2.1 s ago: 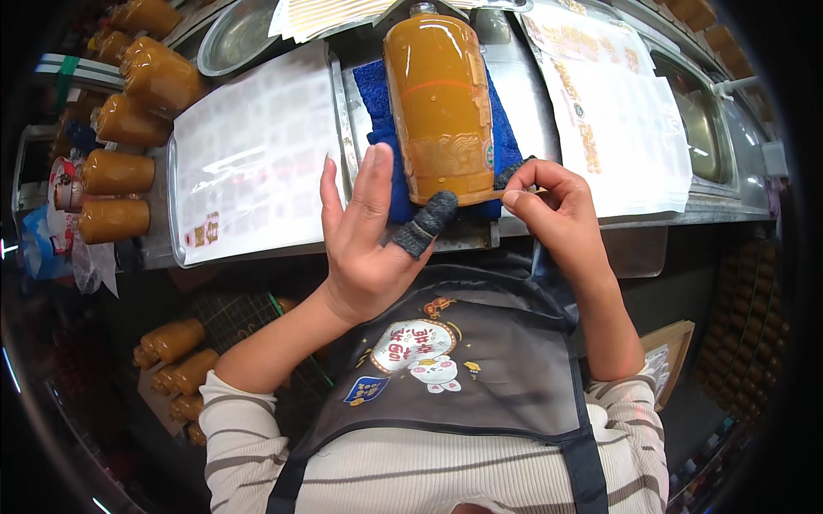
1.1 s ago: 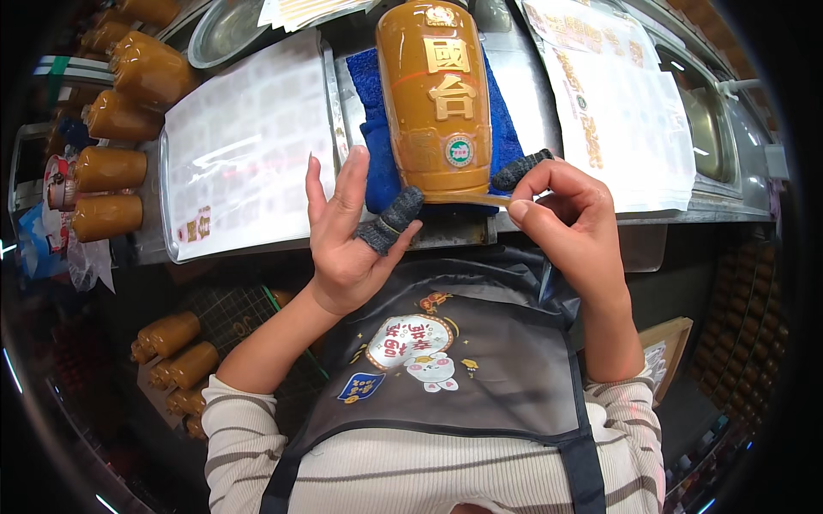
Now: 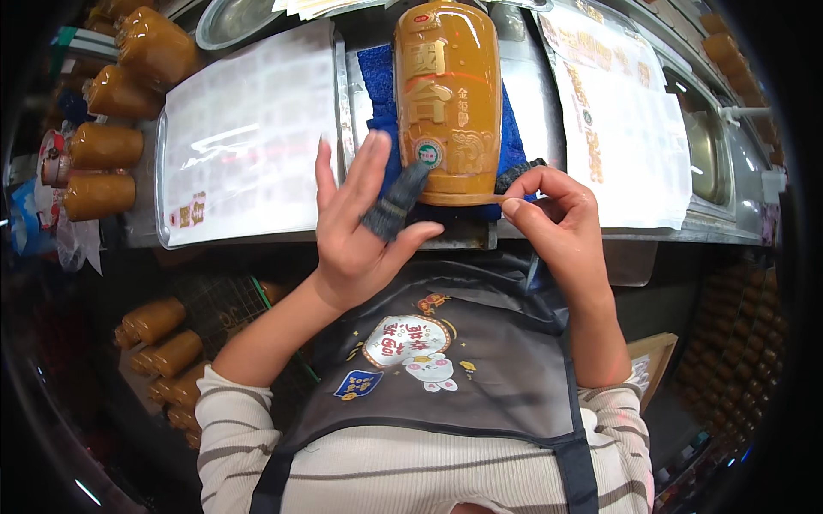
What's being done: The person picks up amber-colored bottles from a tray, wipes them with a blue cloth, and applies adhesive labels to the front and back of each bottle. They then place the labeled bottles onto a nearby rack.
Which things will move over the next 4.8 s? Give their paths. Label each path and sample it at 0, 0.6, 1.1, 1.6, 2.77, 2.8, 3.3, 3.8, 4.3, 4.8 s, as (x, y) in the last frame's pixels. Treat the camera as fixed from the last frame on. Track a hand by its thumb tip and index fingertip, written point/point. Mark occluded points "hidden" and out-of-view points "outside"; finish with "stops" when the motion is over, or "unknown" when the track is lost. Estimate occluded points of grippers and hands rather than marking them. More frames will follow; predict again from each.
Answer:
thin gold decal strip: (471, 199) (467, 199) (463, 199) (451, 197) (455, 199) (456, 199) (456, 202) (453, 199) (450, 201) (464, 200)
dark blue squeegee card: (538, 272) (542, 269) (531, 276) (537, 267) (528, 268) (529, 269) (525, 272) (529, 267) (506, 250) (493, 234)
left hand: (425, 224)/(408, 160) (455, 216)/(456, 201) (413, 231)/(402, 195) (431, 218)/(448, 201) (445, 217)/(468, 188) (451, 213)/(473, 180) (418, 235)/(404, 198) (440, 222)/(459, 203) (422, 231)/(404, 180) (420, 229)/(418, 195)
right hand: (507, 204)/(510, 204) (512, 199)/(514, 203) (503, 202)/(510, 207) (508, 196)/(510, 199) (504, 194)/(506, 198) (503, 195)/(505, 199) (498, 199)/(505, 204) (503, 193)/(508, 197) (464, 223)/(503, 175) (451, 204)/(505, 152)

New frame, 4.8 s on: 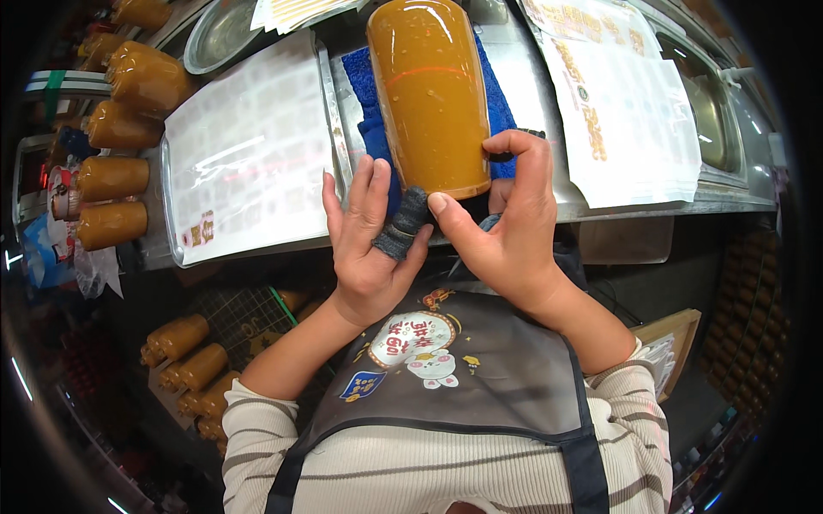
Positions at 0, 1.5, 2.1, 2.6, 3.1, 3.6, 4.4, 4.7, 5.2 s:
amber ceramic bottle: (430, 100) (410, 102) (411, 93) (419, 98) (427, 99) (433, 113) (449, 121) (449, 121) (451, 113)
thin gold decal strip: (458, 193) (439, 197) (440, 195) (441, 193) hidden hidden hidden hidden hidden
dark blue squeegee card: (489, 225) (470, 265) (504, 269) (567, 166) (600, 94) (615, 51) (606, 37) (599, 31) (616, 31)
left hand: (420, 226)/(412, 192) (391, 232)/(405, 198) (446, 212)/(452, 191) (432, 202)/(403, 138) (421, 202)/(403, 122) (435, 213)/(420, 128) (446, 232)/(440, 150) (444, 232)/(441, 151) (459, 223)/(415, 120)
right hand: (444, 199)/(493, 140) (457, 195)/(473, 147) (509, 203)/(504, 174) (484, 244)/(478, 215) (455, 262)/(437, 247) (607, 18)/(609, 16) (586, 12)/(591, 12) (579, 3)/(587, 7) outside

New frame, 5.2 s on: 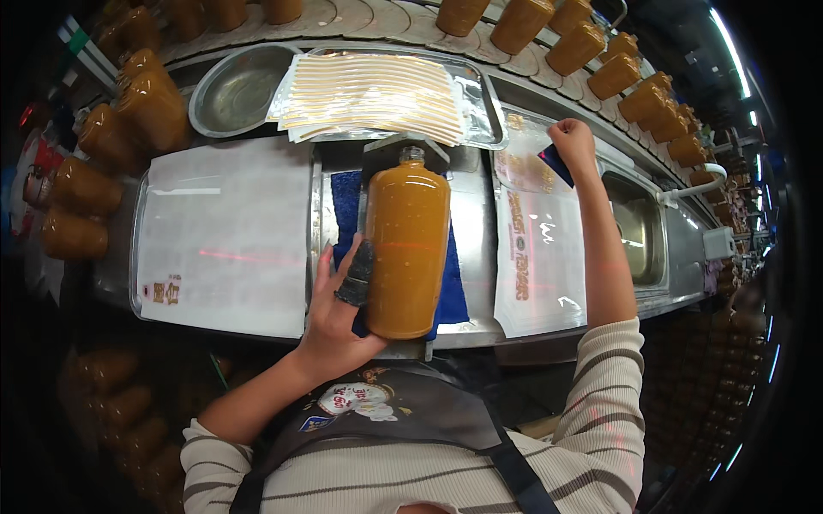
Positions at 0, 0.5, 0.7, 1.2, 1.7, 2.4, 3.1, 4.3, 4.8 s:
dark blue squeegee card: (556, 163) (527, 150) (532, 152) (570, 234) (484, 262) (447, 300) (443, 306) (491, 236) (421, 309)
square gold character decal: (514, 122) (512, 122) (518, 126) (525, 174) (414, 222) (419, 220) (416, 229) (417, 231) (422, 235)
left hand: (396, 324)/(382, 254) (392, 325)/(384, 258) (400, 326)/(388, 260) (398, 318)/(387, 254) (395, 267)/(364, 198) (404, 251)/(388, 202) (403, 260)/(381, 205) (418, 271)/(389, 241) (384, 282)/(376, 207)
right hand: (551, 129)/(554, 130) (512, 122)/(523, 127) (519, 122)/(526, 127) (545, 173)/(557, 172) (434, 205)/(445, 191) (425, 249)/(457, 216) (422, 261)/(455, 220) (489, 233)/(509, 189) (432, 327)/(417, 334)

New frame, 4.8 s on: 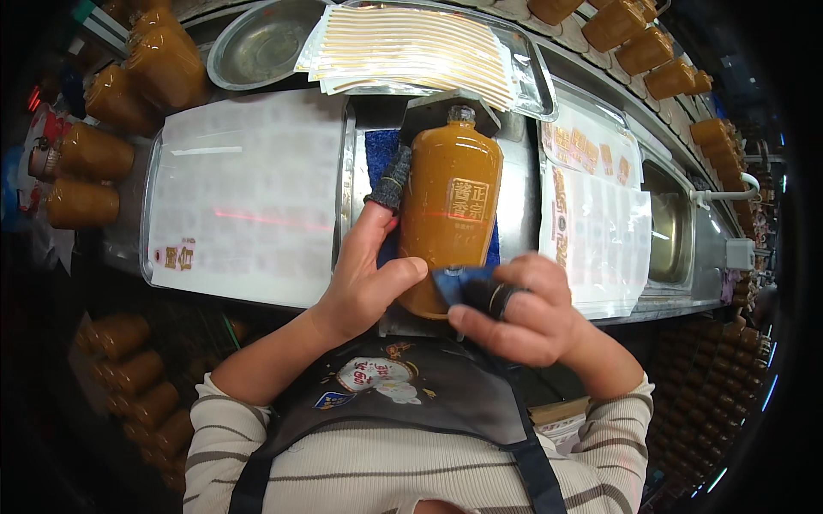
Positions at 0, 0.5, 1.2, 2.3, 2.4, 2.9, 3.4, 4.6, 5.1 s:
amber ceramic bottle: (449, 216) (445, 214) (441, 215) (440, 250) (377, 305) (220, 481) (215, 467) hidden hidden
dark blue squeegee card: (463, 285) (513, 152) (498, 195) hidden hidden hidden hidden (579, 294) (554, 286)
left hand: (422, 252)/(413, 167) (406, 213)/(410, 216) (402, 215)/(408, 216) (417, 121)/(398, 118) (290, 241)/(286, 227) (209, 489)/(218, 495) (203, 476)/(206, 479) (196, 27)/(155, 54) (196, 29)/(151, 49)
right hand: (472, 306)/(459, 315) (497, 217)/(491, 206) (487, 198)/(509, 173) (451, 335)/(478, 243) (447, 347)/(423, 279) (310, 318)/(216, 290) (328, 271)/(298, 234) (572, 245)/(566, 227) (542, 238)/(534, 220)

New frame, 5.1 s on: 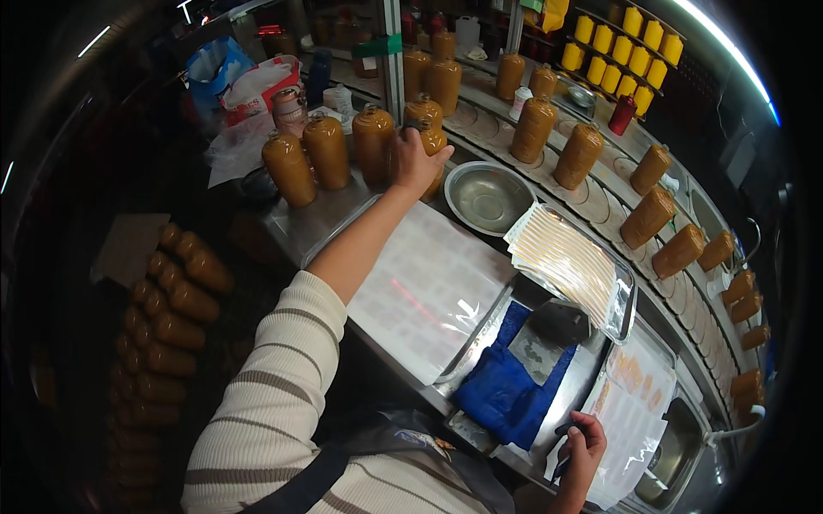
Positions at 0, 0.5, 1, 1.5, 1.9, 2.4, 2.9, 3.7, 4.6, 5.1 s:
amber ceramic bottle: (289, 168) (294, 168) (340, 205) (519, 397) (526, 383) (534, 382) (535, 383) (535, 386) (529, 390) (529, 389)
dark blue squeegee card: (562, 465) (551, 476) (534, 470) hidden hidden hidden hidden hidden hidden hidden
tall gold character decal with red logo: (340, 277) (340, 277) (340, 277) (340, 277) (340, 277) hidden hidden (340, 267) (391, 231) (393, 229)
left hand: (450, 149)/(415, 132) (308, 139)/(277, 142) (337, 181)/(322, 160) (565, 384)/(541, 348) (565, 372)/(545, 330) (371, 283)/(353, 261) (347, 273)/(340, 265) (343, 245)/(327, 235) (403, 209)/(398, 197) (407, 212)/(397, 196)
right hand: (572, 430)/(573, 417) (566, 436)/(566, 423) (550, 434)/(560, 415) (482, 440)/(549, 408) (494, 430)/(554, 395) (505, 431)/(562, 388) (507, 434)/(561, 389) (501, 435)/(560, 395) (495, 434)/(555, 401) (493, 436)/(555, 402)

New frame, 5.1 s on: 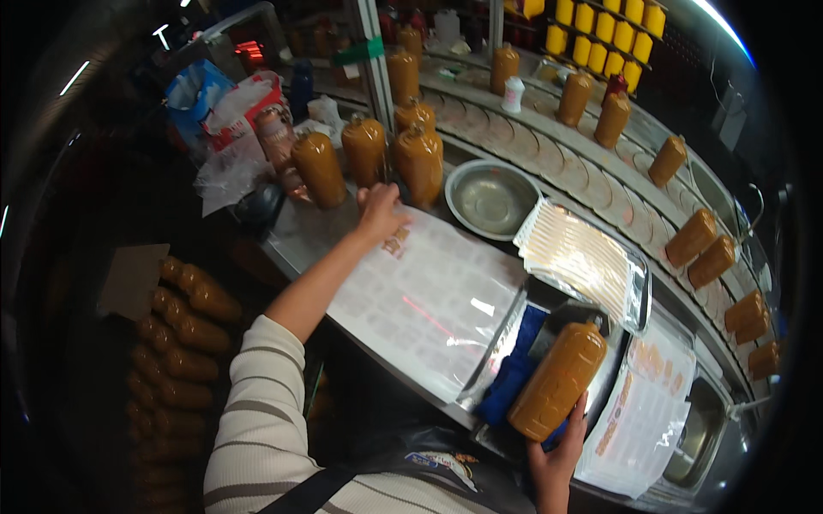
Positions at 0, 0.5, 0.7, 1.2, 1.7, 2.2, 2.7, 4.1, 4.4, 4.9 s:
tall gold character decal with red logo: (397, 239) (401, 229) (405, 227) (407, 226) (406, 222) (463, 213) (489, 217) (585, 379) (575, 372) (581, 371)
left hand: (408, 219)/(395, 203) (399, 203)/(391, 206) (396, 199)/(388, 205) (396, 209)/(384, 201) (394, 203)/(387, 199) (451, 189)/(445, 181) (483, 192)/(480, 188) (589, 346)/(586, 335) (579, 321)/(574, 302) (550, 395)/(552, 333)
right hand: (530, 433)/(586, 392) (530, 429)/(579, 389) (528, 430)/(582, 390) (527, 432)/(581, 393) (525, 437)/(574, 394) (526, 437)/(576, 393) (522, 439)/(576, 394) (565, 393)/(589, 364) (569, 398)/(594, 368) (565, 395)/(586, 356)

